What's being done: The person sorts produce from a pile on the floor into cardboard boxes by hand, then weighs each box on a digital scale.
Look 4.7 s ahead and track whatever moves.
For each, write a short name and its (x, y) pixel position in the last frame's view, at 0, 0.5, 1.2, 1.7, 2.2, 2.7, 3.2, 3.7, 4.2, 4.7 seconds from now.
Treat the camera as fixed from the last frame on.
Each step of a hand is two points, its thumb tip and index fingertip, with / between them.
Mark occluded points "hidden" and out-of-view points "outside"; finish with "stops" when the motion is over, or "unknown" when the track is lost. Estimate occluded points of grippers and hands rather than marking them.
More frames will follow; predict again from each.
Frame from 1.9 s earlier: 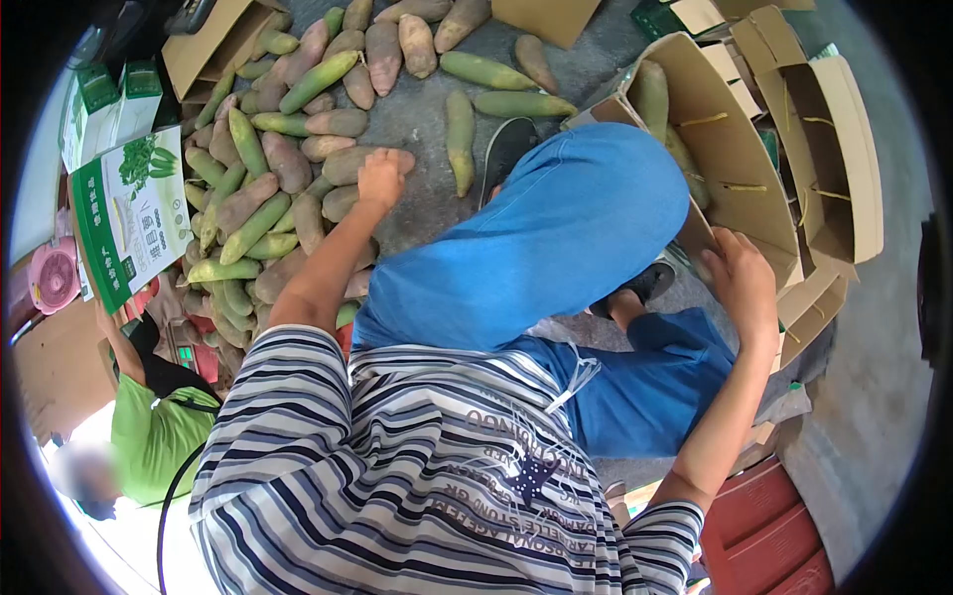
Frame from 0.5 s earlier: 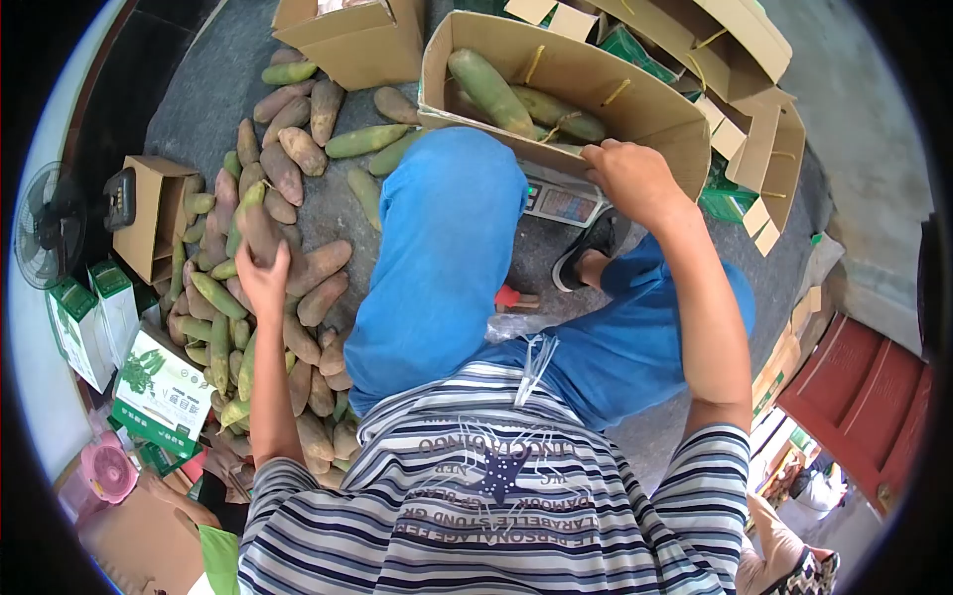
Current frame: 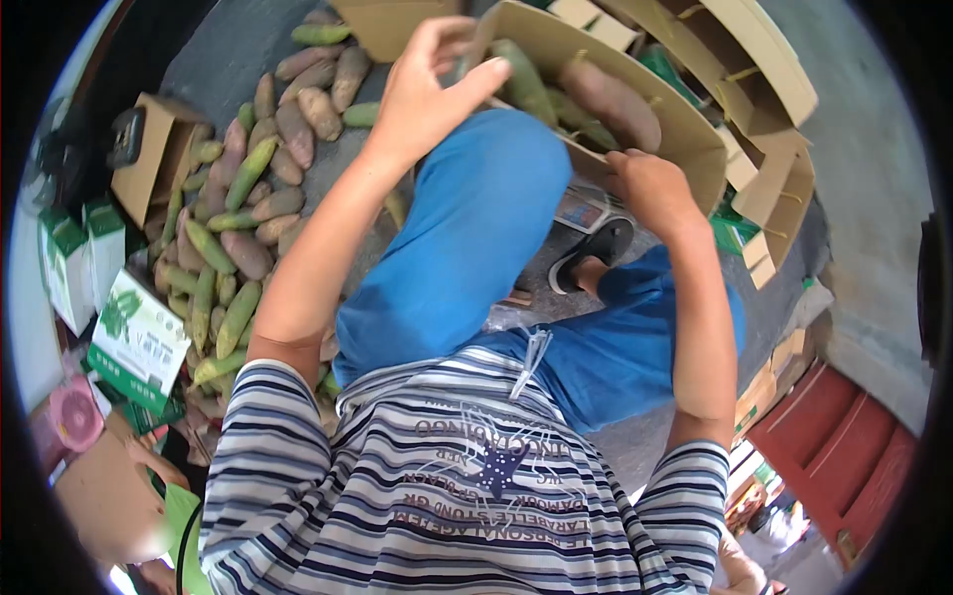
brown radish: (286, 302) (288, 303) (281, 281) (406, 42) (620, 142) stops
large brown radish: (307, 233) (307, 233) (307, 233) (307, 233) (307, 233) (319, 230) (321, 229) (314, 223) (336, 229) (333, 159)
left hand: (500, 67)/(473, 36) (292, 286)/(271, 274) (292, 285)/(264, 288) (417, 54)/(366, 20) (343, 219)/(325, 204) (295, 235)/(277, 248) (297, 231)/(283, 245) (313, 220)/(281, 217) (339, 231)/(301, 219) (320, 171)/(289, 165)
right hand: (622, 174)/(616, 166) (610, 179)/(613, 168) (615, 181)/(619, 170) (615, 184)/(618, 172) (613, 181)/(618, 172) (618, 180)/(611, 163) (618, 176)/(611, 162) (617, 187)/(619, 171) (627, 192)/(634, 177) (628, 192)/(636, 178)

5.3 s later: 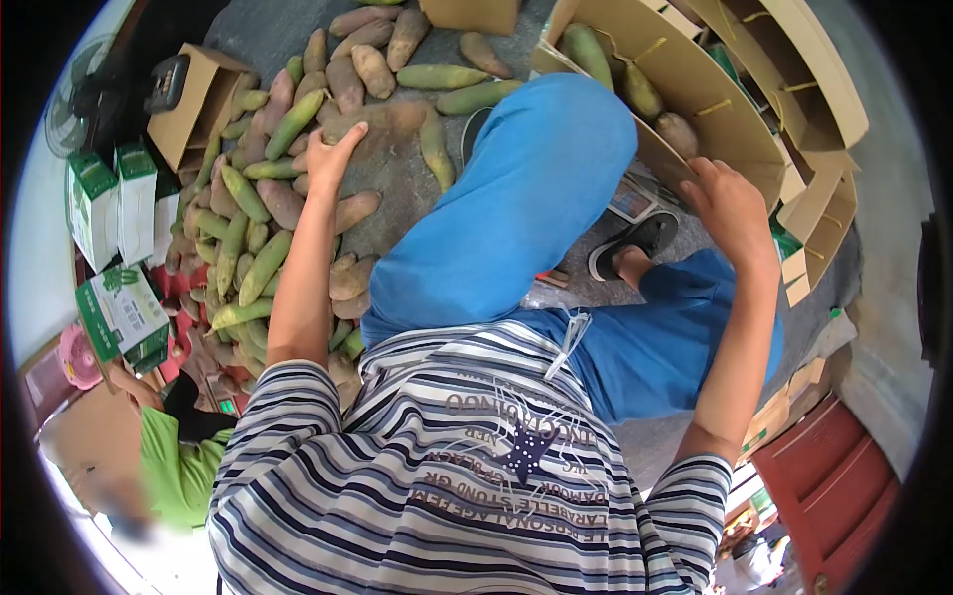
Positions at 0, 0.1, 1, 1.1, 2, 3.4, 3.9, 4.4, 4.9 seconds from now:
green-printed cardboard box with yellow handles: (663, 101) (663, 101) (663, 101) (663, 101) (663, 101) (667, 104) (673, 101) (725, 167) (687, 409)
large brown radish: (375, 129) (367, 155) (367, 182) (367, 182) hidden hidden hidden hidden hidden
reddish-brown radish: (354, 210) (354, 210) (370, 221) (382, 217) (643, 92) (633, 96) (633, 96) (633, 96) hidden
left hand: (361, 126)/(335, 128) (354, 142)/(337, 154) (364, 236)/(346, 227) (372, 218)/(358, 217) (705, 119)/(729, 59) (619, 126)/(622, 120) (637, 122)/(638, 124) (697, 162)/(700, 160) (767, 312)/(781, 317)
right hand: (690, 185)/(696, 167) (688, 183)/(693, 163) (680, 178)/(687, 162) (681, 179)/(689, 165) (685, 181)/(693, 170) (680, 522)/(665, 490) (745, 99)/(763, 82) (771, 208)/(777, 208) (675, 453)/(673, 458)

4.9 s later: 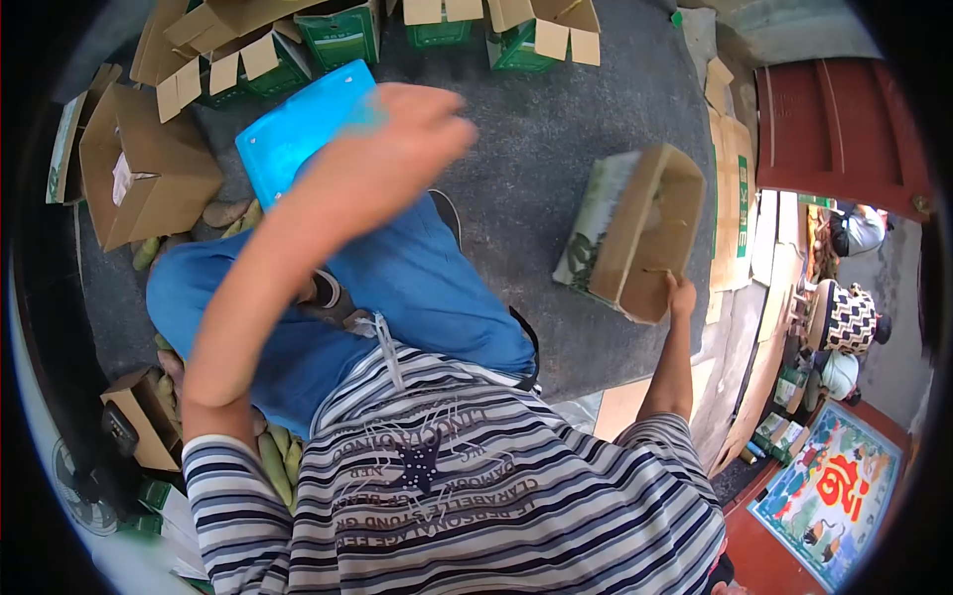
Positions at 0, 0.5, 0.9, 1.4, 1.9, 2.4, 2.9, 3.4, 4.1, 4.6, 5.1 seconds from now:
green-printed cardboard box with yellow handles: (633, 234) (659, 266) (661, 282) (639, 277) stops
green-printed cardboard box with open flaps: (543, 30) (543, 30) (543, 30) (543, 30) outside outside outside (545, 160) (380, 82) (220, 147) (231, 130)
left hand: (435, 150)/(455, 130) (260, 166)/(257, 149) (257, 176)/(252, 160) (262, 174)/(257, 159) (263, 178)/(256, 162) (263, 184)/(255, 167) (257, 183)/(250, 168) (262, 195)/(251, 179) (282, 241)/(271, 228) (268, 245)/(262, 236) (136, 356)/(120, 355)
right hand: (667, 274)/(674, 278) (681, 299)/(680, 312) (671, 324)/(673, 331) (580, 68)/(581, 62) (539, 51)/(548, 53) (559, 42)/(564, 33) (527, 40)/(540, 46) (591, 204)/(613, 210) (490, 110)/(491, 96) (264, 152)/(261, 142) (259, 181)/(249, 168)

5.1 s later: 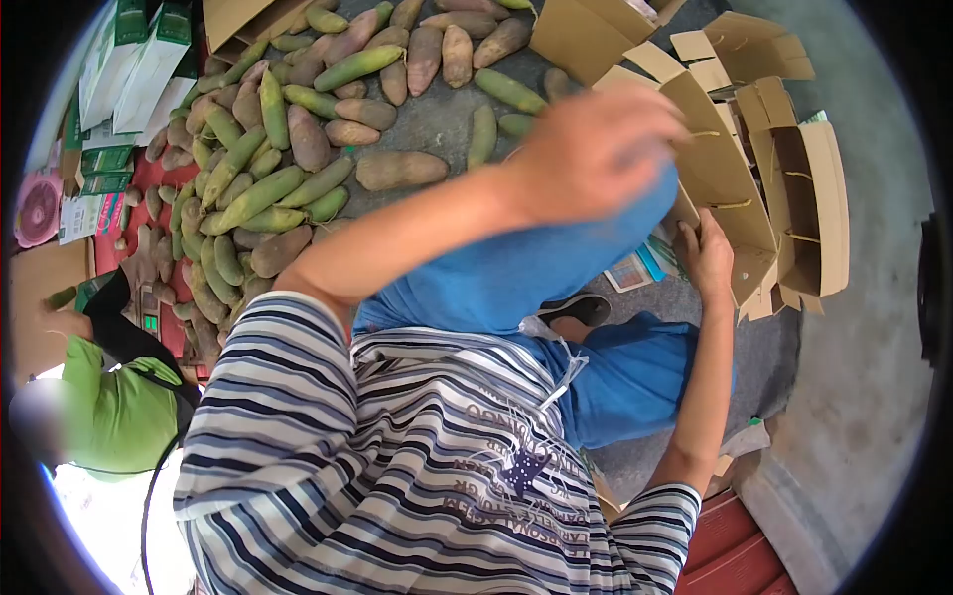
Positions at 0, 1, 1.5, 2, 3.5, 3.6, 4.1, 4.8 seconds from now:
large brown radish: (401, 170) (401, 170) (401, 170) (401, 170) (402, 198) (399, 196) (538, 57) hidden
plump green radish: (256, 199) (280, 194) (492, 96) (711, 188) hidden hidden hidden hidden
left hand: (655, 153)/(674, 134) (278, 225)/(255, 212) (468, 135)/(441, 111) (698, 182)/(706, 152) (421, 210)/(429, 179) (416, 211)/(420, 179) (536, 86)/(487, 17) (707, 175)/(717, 155)
right hand: (685, 226)/(694, 214) (697, 242)/(702, 237) (698, 240)/(703, 237) (698, 240)/(703, 230) stops

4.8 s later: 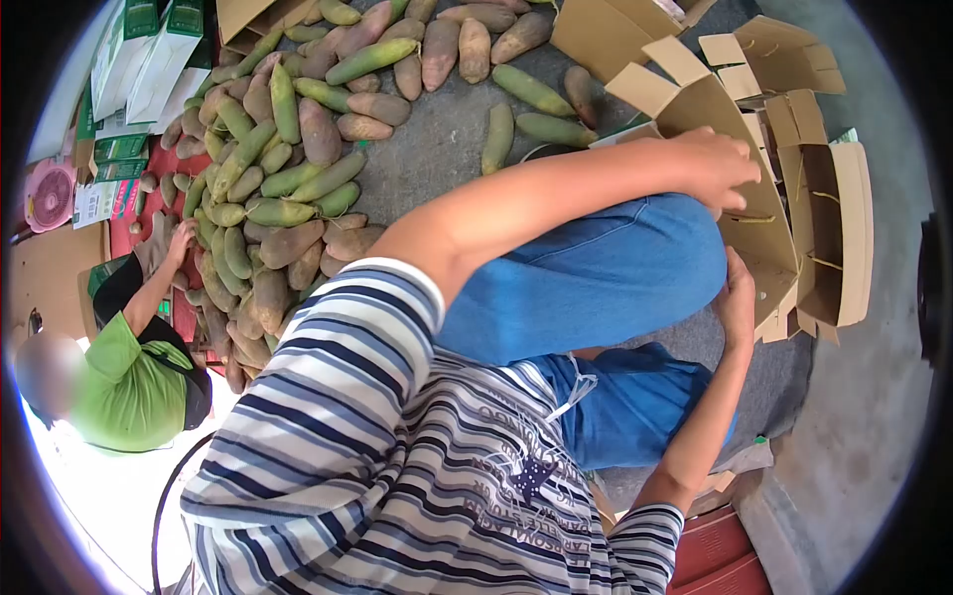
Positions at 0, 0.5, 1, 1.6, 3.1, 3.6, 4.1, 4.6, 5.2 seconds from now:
short brown radish: (354, 242) (354, 242) (362, 242) (653, 103) hidden hidden hidden hidden hidden
greyish-brown radish: (290, 242) (290, 242) (290, 242) hidden (336, 248) (632, 72) (710, 191) stops
pinkish-brown radish: (356, 270) (356, 270) (356, 270) (356, 270) (356, 270) (356, 270) (356, 270) (362, 267) (365, 248)
left hand: (732, 196)/(745, 174) (334, 229)/(325, 206) (365, 263)/(353, 223) (638, 145)/(628, 69) (345, 227)/(338, 243) (673, 146)/(671, 65) (495, 123)/(486, 103) (359, 265)/(358, 246) (379, 244)/(366, 216)

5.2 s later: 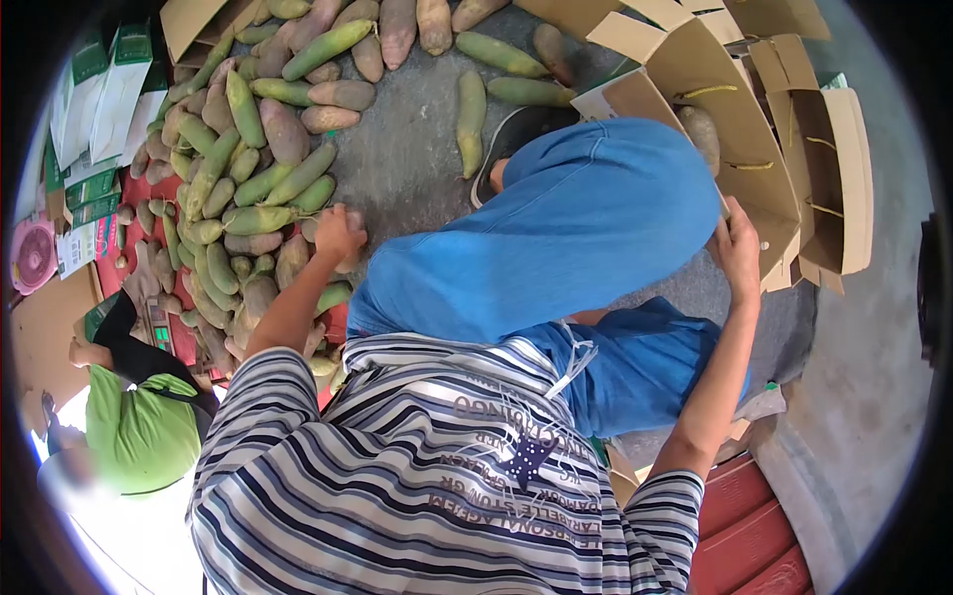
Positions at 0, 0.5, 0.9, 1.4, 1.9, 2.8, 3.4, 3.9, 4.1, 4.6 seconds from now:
pinkish-brown radish: (345, 242) (573, 32) (779, 104) hidden hidden hidden hidden hidden hidden hidden
slender green radish: (471, 122) (471, 122) (471, 122) (471, 122) (466, 105) (431, 117) (416, 129) (416, 127) (433, 82) (742, 162)
left hand: (361, 234)/(343, 208) (499, 63)/outside (761, 138)/(771, 76) (478, 125)/(466, 109) (473, 158)/(476, 131) (422, 168)/(430, 142) (407, 130)/(419, 137) (416, 128)/(419, 140) (425, 113)/(416, 111) (711, 137)/(750, 83)

